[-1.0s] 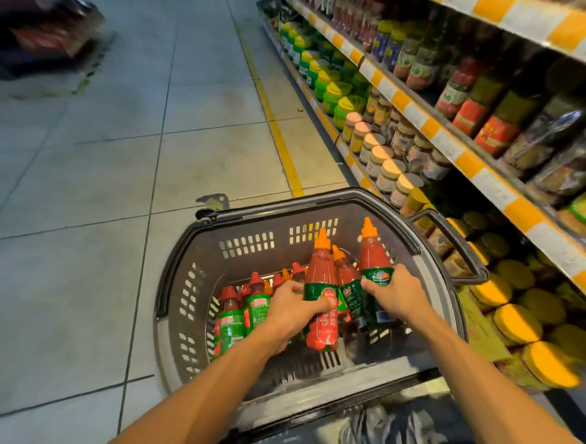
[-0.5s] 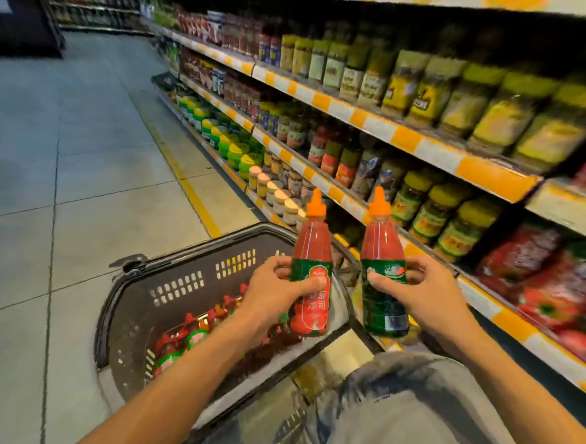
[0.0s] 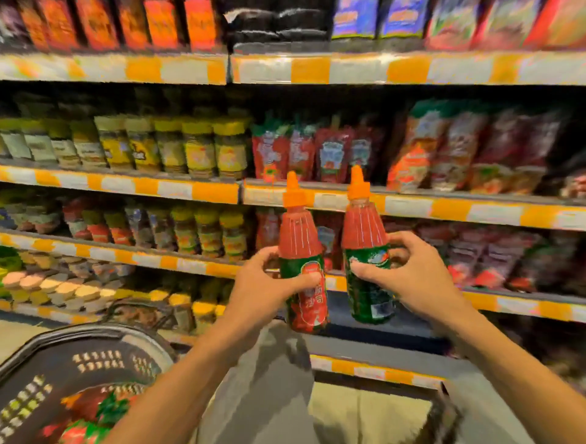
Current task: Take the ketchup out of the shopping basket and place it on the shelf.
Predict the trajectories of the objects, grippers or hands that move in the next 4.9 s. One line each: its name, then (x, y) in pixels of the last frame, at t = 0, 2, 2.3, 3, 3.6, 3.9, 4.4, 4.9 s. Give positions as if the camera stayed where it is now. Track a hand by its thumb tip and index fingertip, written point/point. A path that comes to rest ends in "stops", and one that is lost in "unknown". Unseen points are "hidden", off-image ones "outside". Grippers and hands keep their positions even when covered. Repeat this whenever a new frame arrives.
large orange-capped ketchup bottle: (301, 256) hidden (436, 318) (439, 325) (444, 327) (443, 327) (450, 334) (450, 334)
large orange-capped ketchup bottle: (366, 249) (487, 348) (487, 347) (480, 349) (485, 352) stops
right hand: (350, 269)/(371, 244) (469, 355)/(491, 350) (468, 355)/(490, 349) (464, 361)/(483, 348) (468, 363)/(486, 350) (467, 362)/(488, 349) (483, 366)/(500, 371) (460, 320)/(472, 323)

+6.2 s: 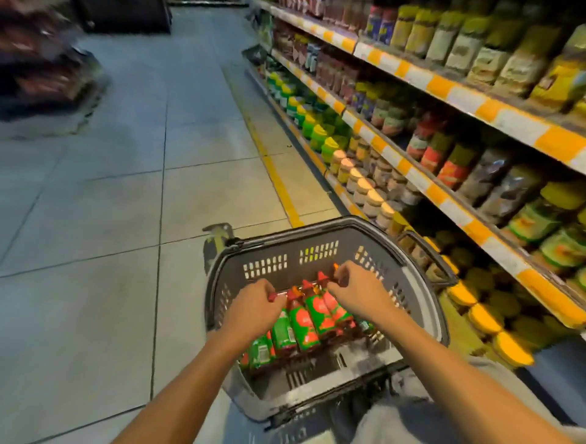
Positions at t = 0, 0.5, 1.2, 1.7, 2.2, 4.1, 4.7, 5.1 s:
large orange-capped ketchup bottle: hidden (348, 288) (357, 293) (440, 269) hidden outside outside outside
small red-capped ketchup bottle: (261, 346) (256, 333) (260, 328) (369, 273) outside outside outside outside
left hand: (284, 294)/(275, 295) (272, 325)/(238, 320) (274, 326)/(255, 323) (386, 282)/(364, 258) outside outside outside outside
right hand: (327, 283)/(336, 280) (337, 303)/(359, 287) (351, 303)/(369, 306) (426, 282)/(446, 280) unknown

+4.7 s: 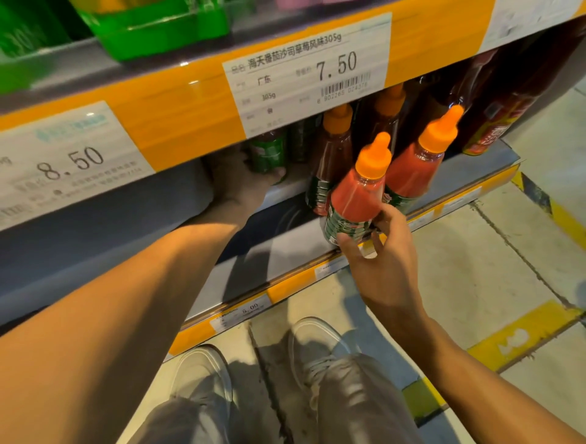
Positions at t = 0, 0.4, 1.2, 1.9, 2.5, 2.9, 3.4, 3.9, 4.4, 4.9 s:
left hand: (284, 174)/(253, 146) (284, 173)/(259, 149) (281, 169)/(261, 167) unknown
right hand: (340, 236)/(367, 205) (341, 226)/(365, 209) (346, 229)/(377, 212) unknown

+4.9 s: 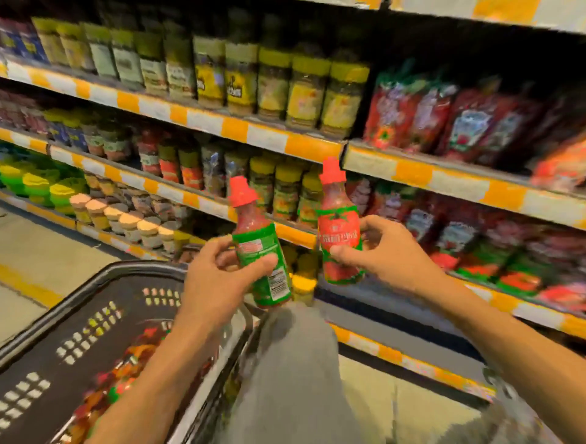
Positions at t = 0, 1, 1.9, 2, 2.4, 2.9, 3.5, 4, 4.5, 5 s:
small red-capped ketchup bottle: (259, 245) (462, 332) (464, 306) (464, 304) (468, 305) (469, 309) stops
small red-capped ketchup bottle: (338, 224) (501, 360) (479, 340) (480, 339) (481, 336) (484, 332) stops
left hand: (273, 260)/(250, 239) (455, 353)/(450, 328) unknown
right hand: (328, 251)/(342, 238) (479, 377)/(500, 367) (462, 344)/(473, 347) (464, 346)/(475, 348) (468, 348)/(476, 347) (466, 347)/(475, 349) (480, 341)/(488, 339) (394, 265)/(404, 261) (179, 279)/(198, 272) (123, 376)/(149, 355)

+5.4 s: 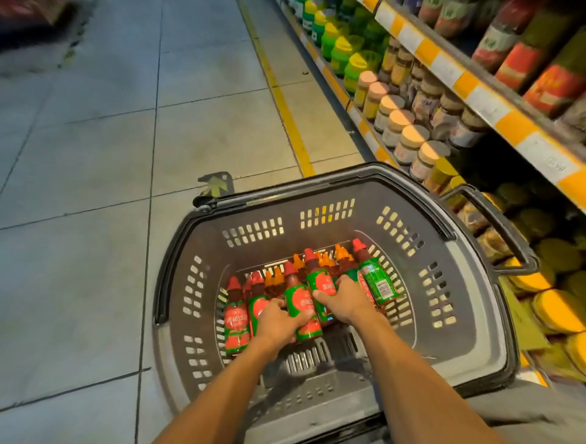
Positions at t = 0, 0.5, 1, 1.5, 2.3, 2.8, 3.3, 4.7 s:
small red-capped ketchup bottle: (300, 304) (299, 301) (364, 254) hidden outside outside outside hidden
small red-capped ketchup bottle: (321, 286) (331, 282) (462, 226) hidden outside outside outside hidden
left hand: (313, 312)/(291, 305) (308, 310)/(292, 298) (381, 287)/(342, 237) unknown
right hand: (312, 292)/(334, 287) (325, 283)/(334, 294) (437, 234)/(453, 232) unknown

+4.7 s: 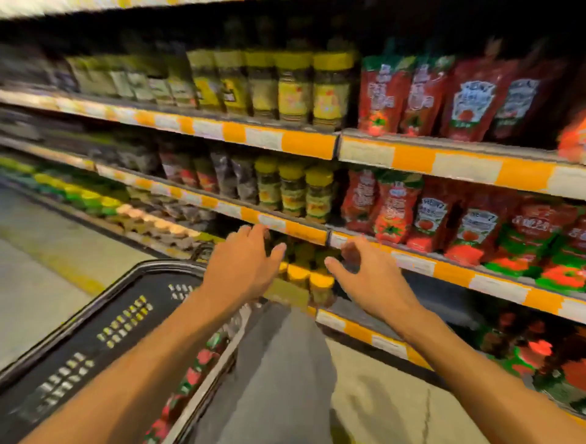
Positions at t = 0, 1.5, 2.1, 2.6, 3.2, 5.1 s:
small red-capped ketchup bottle: hidden outside outside outside (95, 436) (449, 305)
small red-capped ketchup bottle: (212, 337) (212, 337) (206, 337) (204, 340) (200, 327) (466, 357)
left hand: (284, 242)/(267, 234) outside outside (97, 431)/outside (87, 417)/(80, 415) (444, 298)/(440, 297)
right hand: (325, 256)/(339, 252) (173, 345)/(194, 323) (176, 328)/(186, 322) (175, 334)/(186, 321) (162, 322)/(171, 316) (473, 339)/(485, 334)

